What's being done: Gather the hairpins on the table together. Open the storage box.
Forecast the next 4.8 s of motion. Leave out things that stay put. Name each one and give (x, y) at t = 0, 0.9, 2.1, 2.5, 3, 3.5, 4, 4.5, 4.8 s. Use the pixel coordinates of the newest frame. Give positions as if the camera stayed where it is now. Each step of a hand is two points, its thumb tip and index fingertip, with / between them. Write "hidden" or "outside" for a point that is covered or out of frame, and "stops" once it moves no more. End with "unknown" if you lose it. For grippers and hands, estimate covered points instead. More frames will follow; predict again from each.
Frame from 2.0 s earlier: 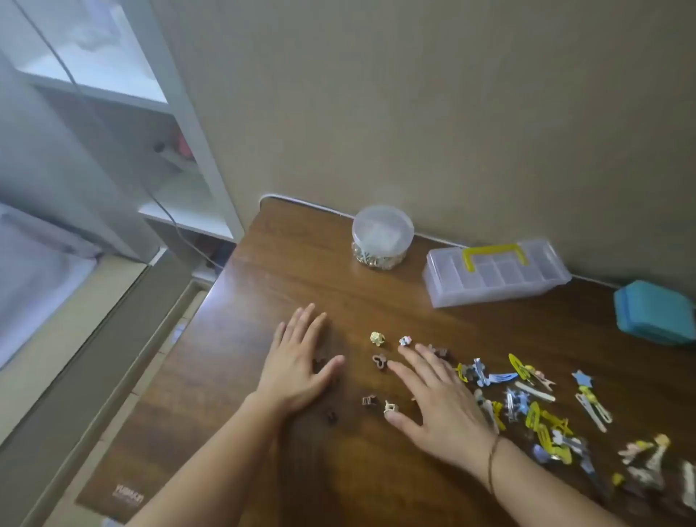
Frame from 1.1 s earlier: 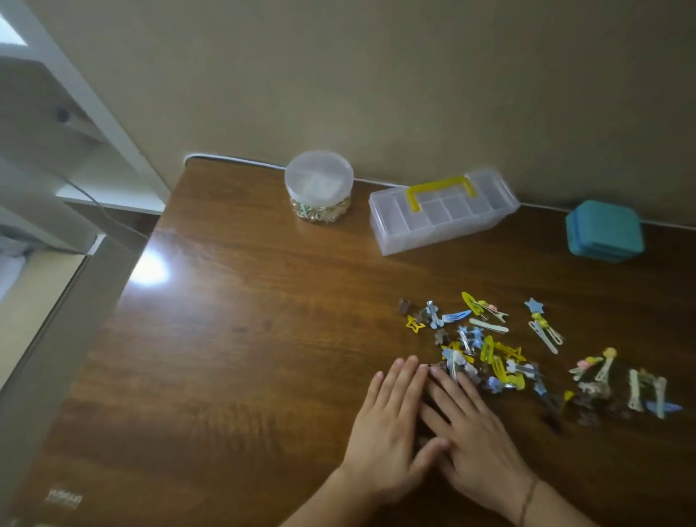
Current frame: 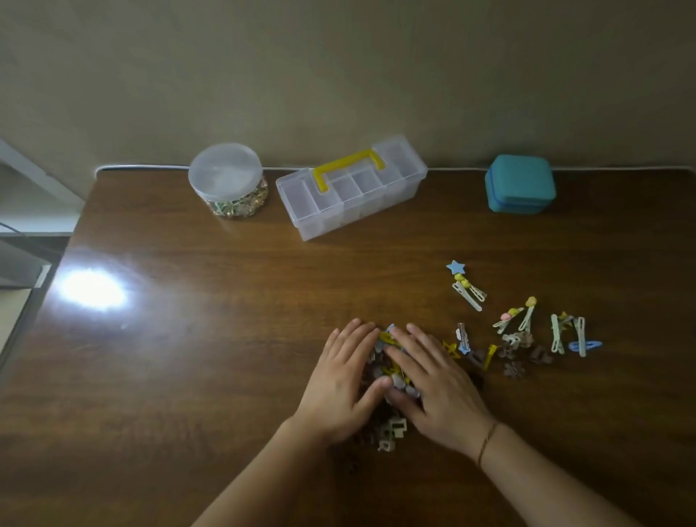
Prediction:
clear storage box with yellow handle: (351, 187) (351, 187) (351, 187) (351, 187) (351, 187) (351, 187) (355, 194) (385, 273) (386, 274)
pile of assorted hairpins: (394, 386) (399, 403) (418, 406) (403, 408) (402, 437) (392, 421) stops
blue snap clip: (585, 346) (592, 338) hidden hidden hidden (444, 389) stops
left hand: (389, 370)/(378, 327) (482, 312)/(471, 279) (402, 384)/(392, 334) (414, 386)/(405, 339) (402, 412)/(399, 374) (320, 253)/(261, 205) (321, 241)/(288, 194) (343, 327)/(299, 259) (345, 326)/(295, 254)
right hand: (385, 384)/(382, 343) (513, 328)/(513, 291) (484, 378)/(490, 336) (408, 402)/(415, 347) (401, 446)/(398, 390) (409, 225)/(409, 224) (407, 185)/(402, 194) (439, 278)/(433, 287) (441, 277)/(442, 288)

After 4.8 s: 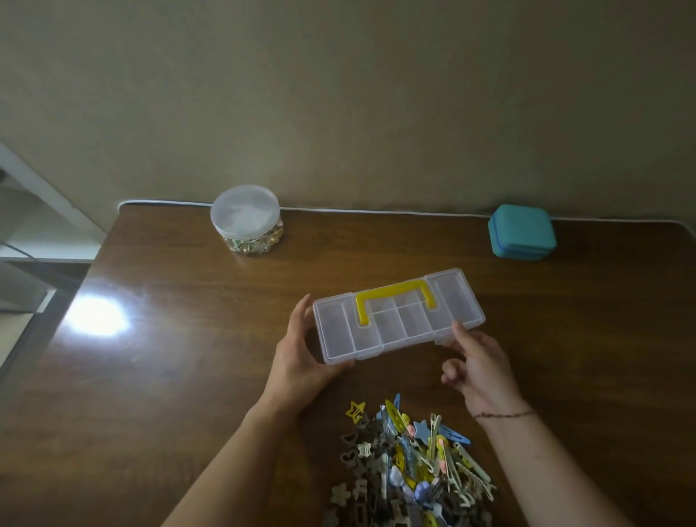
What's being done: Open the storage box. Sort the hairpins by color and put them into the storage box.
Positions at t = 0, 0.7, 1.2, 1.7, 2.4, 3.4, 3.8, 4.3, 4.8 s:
clear storage box with yellow handle: (397, 315) (401, 328) (400, 328) (401, 330) (397, 327) (399, 363) (382, 389) (391, 387) (389, 395)
yellow oval snap clip: (394, 416) (394, 416) (394, 416) (394, 416) (394, 416) (392, 425) (347, 371) (327, 401) (327, 401)
left hand: (357, 366)/(309, 293) (352, 376)/(316, 295) (357, 373)/(331, 308) (353, 378)/(312, 298) (347, 380)/(306, 303) (348, 399)/(324, 335) (350, 421)/(326, 344) (347, 420)/(329, 343) (342, 420)/(328, 346)
right hand: (451, 320)/(451, 330) (458, 338)/(466, 342) (373, 356)/(368, 358) (383, 354)/(377, 354) (383, 409)/(383, 385) (394, 430)/(394, 427) (352, 377)/(352, 376) (377, 432)/(373, 432) (380, 428)/(379, 419)

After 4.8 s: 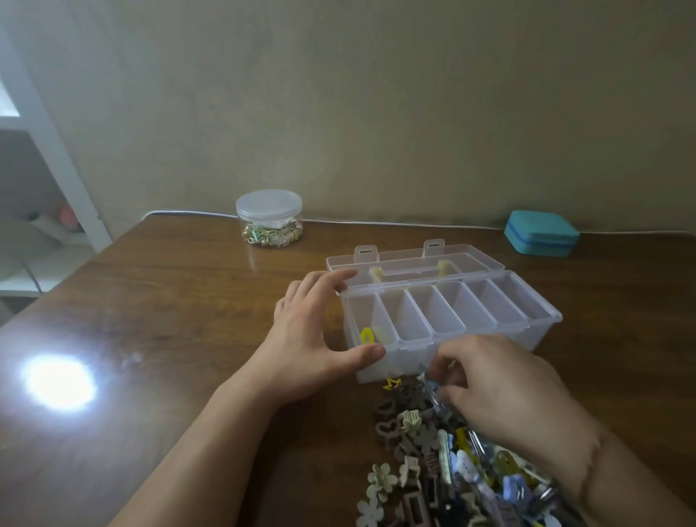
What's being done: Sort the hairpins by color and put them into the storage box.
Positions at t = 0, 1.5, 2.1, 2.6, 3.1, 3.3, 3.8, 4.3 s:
small yellow star clip: (393, 382) (393, 382) (393, 382) (385, 378) (377, 374) (373, 372) (358, 331) (358, 331)
left hand: (383, 345)/(361, 268) (375, 345)/(354, 261) (372, 344)/(354, 260) (377, 345)/(358, 261) (373, 347)/(356, 265) (370, 348)/(354, 262) (370, 344)/(358, 263) (368, 342)/(357, 265)
right hand: (430, 385)/(427, 373) (421, 387)/(433, 386) (371, 295)/(358, 281) (364, 370)/(378, 365) (372, 386)/(387, 381) (370, 354)/(372, 367) (434, 345)/(431, 350) (412, 388)/(392, 390)

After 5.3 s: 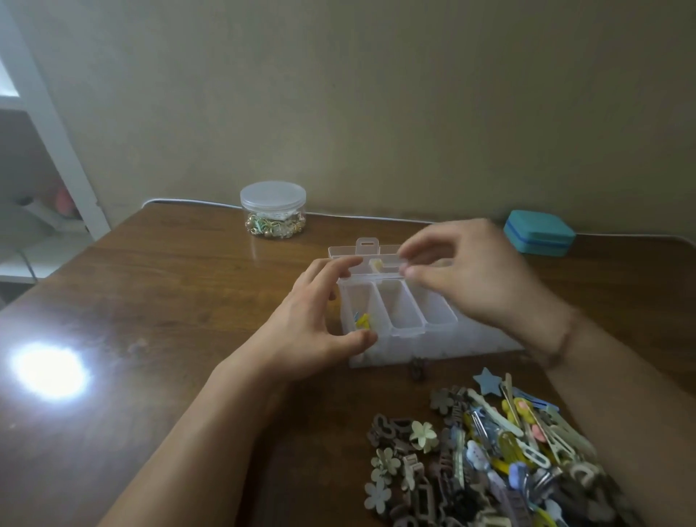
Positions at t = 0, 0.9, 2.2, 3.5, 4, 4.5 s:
blue snap clip: (535, 400) (527, 418) (360, 325) stops
cream clip with yellow decoration: (509, 400) (509, 400) (509, 400) (509, 400) (477, 398) (397, 322)
right hand: (402, 270)/(393, 256) (517, 408)/(527, 418) (473, 343)/(473, 345) (452, 329)/(455, 325) (481, 400)/(459, 387) (423, 273)/(425, 260)

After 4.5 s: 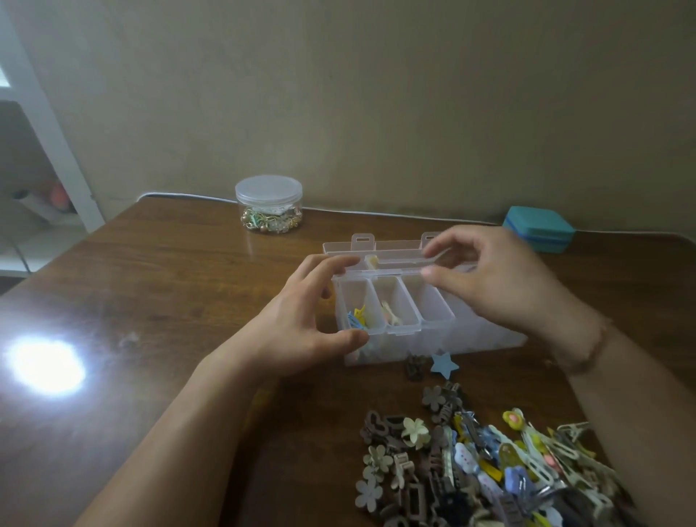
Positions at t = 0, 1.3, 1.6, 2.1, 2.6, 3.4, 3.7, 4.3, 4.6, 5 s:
blue clip with row of stars: (478, 437) (478, 437) (489, 437) (494, 394) (388, 315) stops
cream alligator clip: (448, 456) (448, 456) (448, 456) (448, 456) (448, 456) (446, 465) (444, 455) (415, 310) (430, 301) hidden
right hand: (418, 267)/(420, 254) (443, 377)/(444, 373) (457, 454)/(427, 402) (493, 370)/(476, 354) (395, 279)/(387, 272) (432, 456)/(399, 417) (445, 431)/(429, 417) (438, 319)/(437, 321) (444, 316)/(453, 330) (433, 395)/(435, 396)

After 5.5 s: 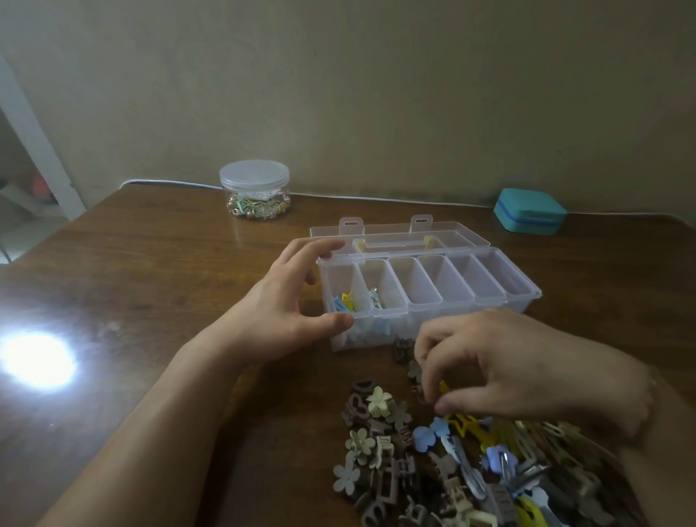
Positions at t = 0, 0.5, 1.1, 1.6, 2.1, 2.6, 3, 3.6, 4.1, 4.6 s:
blue clip with star and round charms: (430, 434) (445, 406) hidden hidden hidden hidden hidden hidden hidden hidden
yellow open star clip: (468, 425) (468, 425) (468, 425) (457, 419) (436, 382) hidden hidden hidden hidden hidden
slim yellow clip: (447, 394) (447, 394) (447, 394) (447, 394) (447, 394) (447, 394) (450, 379) hidden hidden hidden
translucent blue star clip: (476, 412) (476, 412) (476, 412) (476, 412) (476, 412) (476, 412) (476, 412) (476, 412) (479, 399) (411, 297)
right hand: (426, 414)/(410, 402) (439, 395)/(432, 393) (411, 288)/(398, 285) (445, 435)/(432, 392) (442, 398)/(432, 375) (439, 317)/(449, 318) (429, 371)/(452, 368) (420, 267)/(431, 266) (469, 409)/(454, 388) (431, 253)/(427, 243)

